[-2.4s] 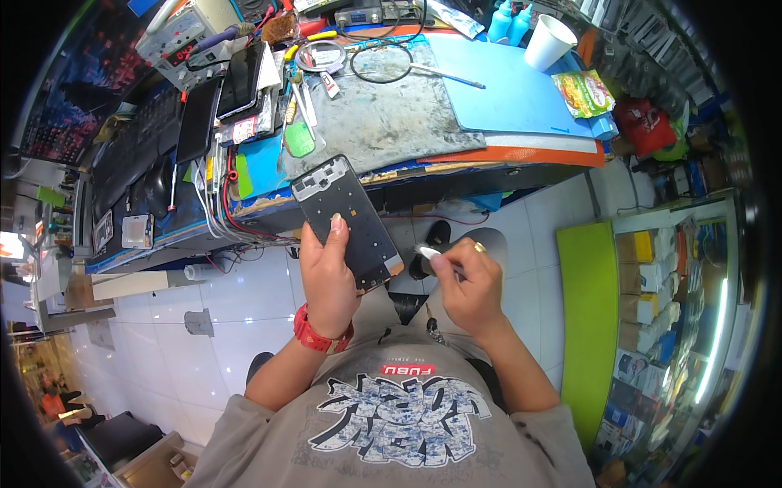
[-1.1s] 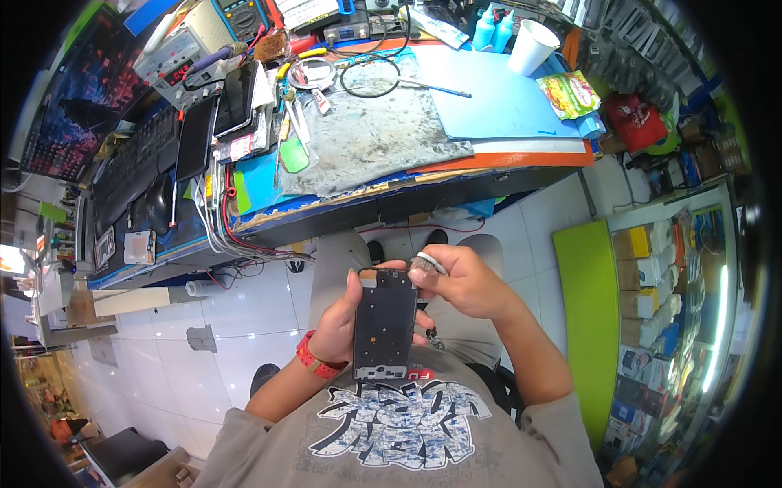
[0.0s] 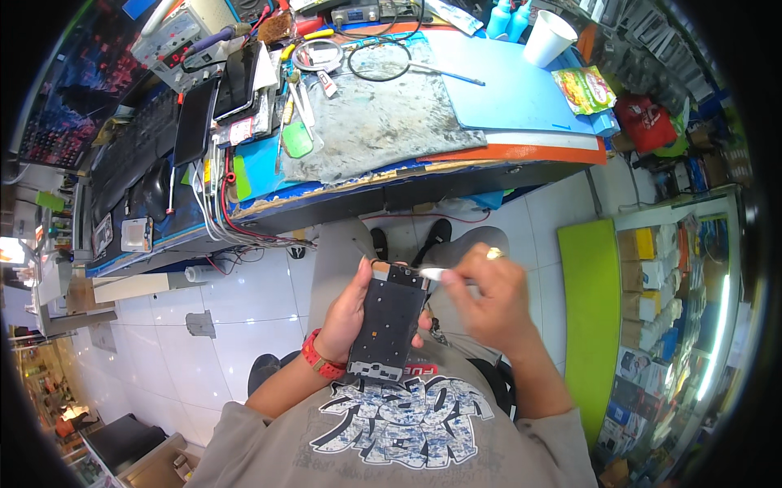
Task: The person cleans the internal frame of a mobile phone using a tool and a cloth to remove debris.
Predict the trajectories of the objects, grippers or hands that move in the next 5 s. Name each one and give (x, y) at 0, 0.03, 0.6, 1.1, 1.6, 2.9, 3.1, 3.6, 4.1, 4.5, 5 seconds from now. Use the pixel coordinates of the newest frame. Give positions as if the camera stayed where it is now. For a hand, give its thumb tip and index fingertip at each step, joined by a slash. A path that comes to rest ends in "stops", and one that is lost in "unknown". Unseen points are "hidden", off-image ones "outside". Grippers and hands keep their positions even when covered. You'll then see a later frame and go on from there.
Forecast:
small white cleaning brush: (439, 276) (425, 276) (412, 268) (461, 269) (436, 275) (423, 256) (428, 262) (429, 257) (445, 244) (426, 274) (428, 288)
right hand: (447, 277)/(462, 282) (435, 277)/(451, 281) (416, 273)/(431, 278) (466, 273)/(477, 276) (442, 278)/(456, 283) (421, 278)/(440, 276) (432, 269)/(451, 272) (435, 261)/(452, 267) (443, 266)/(459, 267) (437, 274)/(456, 278) (433, 289)/(450, 289)

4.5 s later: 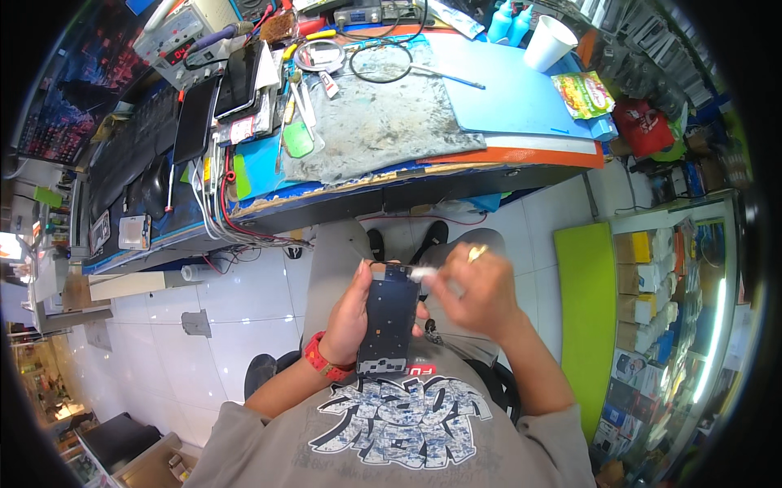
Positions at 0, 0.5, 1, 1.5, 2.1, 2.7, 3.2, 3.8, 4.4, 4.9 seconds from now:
black phone frame: (389, 318) (390, 323) (387, 324) (389, 323) (387, 323) (389, 321) (390, 323) (387, 318) (388, 324) (389, 285)
small white cleaning brush: (426, 274) (428, 288) (447, 248) (416, 273) (432, 282) (428, 271) (440, 286) (430, 268) (393, 274) (374, 311)
left hand: (359, 261)/(414, 273) (355, 263)/(414, 273) (348, 262)/(411, 274) (360, 268)/(400, 270) (353, 262)/(414, 277) (357, 261)/(411, 272) (359, 261)/(414, 274) (361, 254)/(416, 271) (375, 258)/(425, 277) (370, 233)/(409, 238)
right hand: (437, 274)/(456, 279) (433, 289)/(450, 290) (441, 254)/(455, 257) (421, 275)/(424, 262) (422, 275)/(424, 267) (433, 268)/(449, 272) (444, 279)/(457, 283) (439, 263)/(456, 264) (396, 274)/(418, 266) (376, 324)/(401, 316)

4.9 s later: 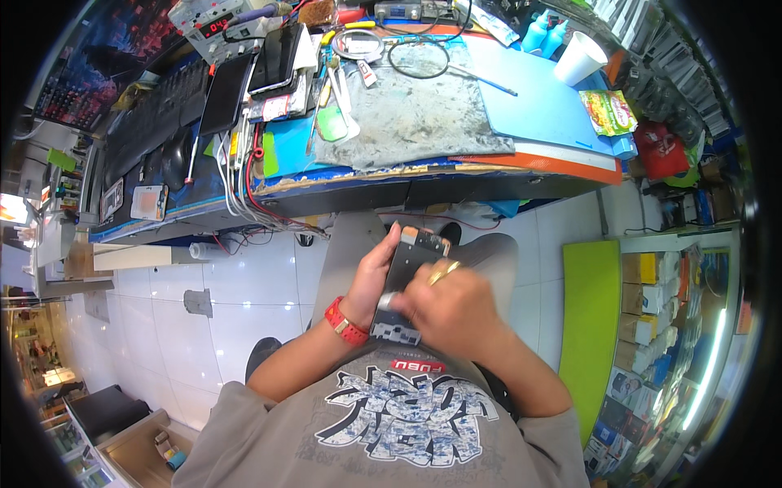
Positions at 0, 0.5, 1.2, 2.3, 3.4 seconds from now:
black phone frame: (407, 278) (404, 264) (405, 263) (404, 262) (403, 236)
small white cleaning brush: (392, 301) (411, 273) (389, 326) (384, 292) (459, 283)
left hand: (392, 225)/(431, 233) (372, 201)/(426, 208) (375, 205)/(434, 212) (373, 203)/(431, 211) (337, 182)/(414, 175)
right hand: (392, 315)/(419, 308) (419, 276)/(436, 271) (402, 331)/(414, 320) (398, 305)/(409, 296) (436, 288)/(430, 291)

